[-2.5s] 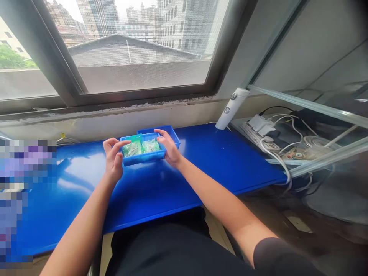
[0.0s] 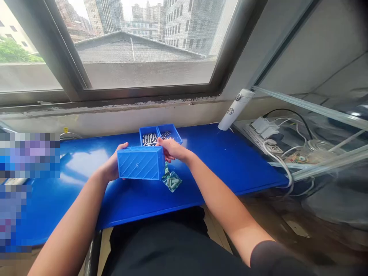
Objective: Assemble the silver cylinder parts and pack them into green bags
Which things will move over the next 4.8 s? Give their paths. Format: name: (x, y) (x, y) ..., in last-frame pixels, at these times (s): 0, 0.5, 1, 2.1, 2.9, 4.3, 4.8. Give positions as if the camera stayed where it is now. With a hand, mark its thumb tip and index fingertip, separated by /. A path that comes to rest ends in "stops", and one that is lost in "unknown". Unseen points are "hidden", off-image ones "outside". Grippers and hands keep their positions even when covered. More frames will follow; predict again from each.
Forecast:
blue plastic bin: (141, 163) (144, 159) (156, 137) (111, 128) (125, 138) stops
bunch of green bags: hidden (142, 168) (142, 168) (142, 168) (140, 171) (137, 174) (137, 175)
right hand: (154, 138)/(161, 155) (157, 134)/(159, 144) (177, 121)/(169, 133) (147, 152)/(147, 150) (146, 175)/(141, 162) (142, 167)/(137, 160) (141, 169)/(134, 166)

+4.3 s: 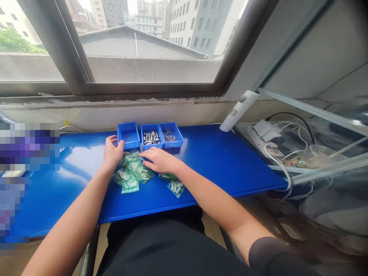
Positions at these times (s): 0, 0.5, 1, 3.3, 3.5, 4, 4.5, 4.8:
blue plastic bin: (128, 136) (129, 135) (130, 136) (122, 127) stops
blue plastic bin: (151, 136) (151, 136) (151, 136) (134, 138) (136, 138) (138, 139) stops
bunch of green bags: (137, 170) (137, 171) (138, 173) (142, 178) stops
bunch of silver cylinders: (151, 137) (151, 137) (151, 137) (134, 139) (135, 139) (142, 147) (146, 153) (149, 154)
left hand: (124, 141)/(118, 137) (123, 141)/(119, 137) (124, 141)/(119, 137) (131, 146)/(119, 126) (132, 148)/(123, 128) (138, 151)/(132, 132) (140, 152)/(137, 135) (140, 150)/(138, 135)
right hand: (143, 163)/(138, 157) (141, 166)/(134, 163) (139, 173)/(133, 168) (144, 159)/(148, 143) (148, 154)/(142, 148) stops

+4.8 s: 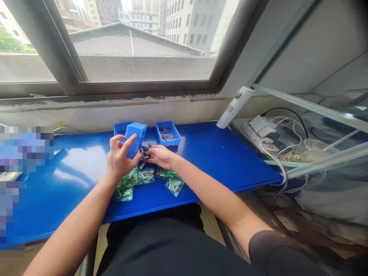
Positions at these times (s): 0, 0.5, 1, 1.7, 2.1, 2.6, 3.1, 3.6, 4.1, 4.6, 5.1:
blue plastic bin: (135, 140) (133, 138) (128, 137) (131, 133) (134, 137) (150, 120) (140, 118) (140, 127) (143, 132) stops
left hand: (136, 150)/(134, 135) (135, 150)/(132, 134) (128, 148)/(125, 131) (126, 151)/(123, 136) (129, 146)/(120, 134) (128, 147)/(131, 142) (124, 144)/(126, 142) (125, 144)/(127, 143) (126, 143)/(128, 142) (127, 141)/(129, 140) (130, 143)/(132, 142)
right hand: (144, 153)/(140, 150) (144, 152)/(142, 148) (144, 151)/(140, 148) (146, 145)/(144, 143) (146, 146)/(142, 145) (157, 130)/(156, 125) (151, 122)/(146, 121) (150, 129)/(146, 129) (152, 131)/(151, 133) (151, 133)/(151, 135) (146, 136)/(147, 137)

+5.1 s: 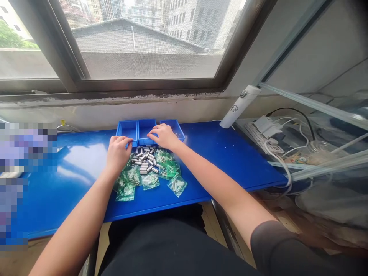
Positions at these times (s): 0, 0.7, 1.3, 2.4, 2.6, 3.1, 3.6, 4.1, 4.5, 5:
blue plastic bin: (175, 129) (171, 131) (169, 112) (131, 130) (133, 130) (139, 130) (141, 128) (142, 128) (140, 129) (166, 120)
bunch of small screws: hidden (170, 135) (169, 114) (138, 140) (139, 139) (142, 142) (146, 149) (146, 159) stops
left hand: (132, 142)/(134, 141) (130, 141)/(133, 140) (131, 144)/(134, 140) (133, 145)/(112, 123) (136, 148)/(117, 125) (138, 149)/(122, 127) (138, 150)/(124, 128) (138, 149)/(123, 129) (138, 149)/(121, 127) (131, 143)/(132, 136)
right hand: (149, 135)/(149, 136) (164, 141)/(165, 135) (168, 130)/(162, 129) (149, 146)/(149, 138) (152, 145)/(149, 139) (149, 146)/(148, 141) (150, 146)/(148, 139) (149, 144)/(149, 138) (150, 137)/(151, 134) (180, 123)/(181, 125)

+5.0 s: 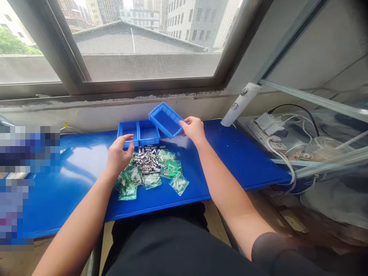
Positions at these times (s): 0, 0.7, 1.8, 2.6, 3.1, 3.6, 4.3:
blue plastic bin: (167, 120) (168, 130) stops
small green bag of parts: (179, 184) (179, 184) (180, 185) (174, 171) (179, 174) (181, 168) (152, 152)
left hand: (132, 143)/(133, 136) (134, 146)/(136, 141) (129, 143)/(132, 138) (130, 142)/(132, 137) (130, 143)/(132, 138) (131, 143)/(134, 139) (134, 145)/(138, 143)
right hand: (180, 122)/(181, 125) (178, 134)/(179, 136) (181, 182)/(174, 161) (172, 167)/(174, 156) (177, 170)/(173, 156) (177, 164)/(177, 161) (154, 147)/(157, 147)

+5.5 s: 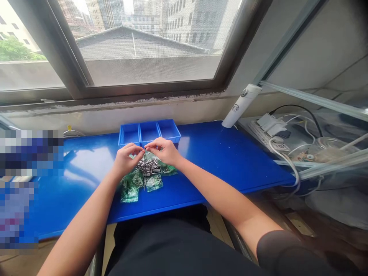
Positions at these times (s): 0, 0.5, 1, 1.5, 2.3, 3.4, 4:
small green bag of parts: (145, 152) (143, 146) (145, 146) (145, 147) (145, 145) stops
left hand: (143, 151)/(144, 152) (137, 148)/(136, 149) (138, 148)/(138, 148) (139, 148)/(139, 148) (139, 147)/(139, 146) (138, 147)/(139, 144) (140, 148)/(135, 144)
right hand: (146, 149)/(144, 148) (149, 145)/(148, 145) (150, 145)/(149, 146) (149, 145)/(149, 147) (150, 141)/(149, 144) (149, 144)/(149, 145) (149, 144)/(154, 142)

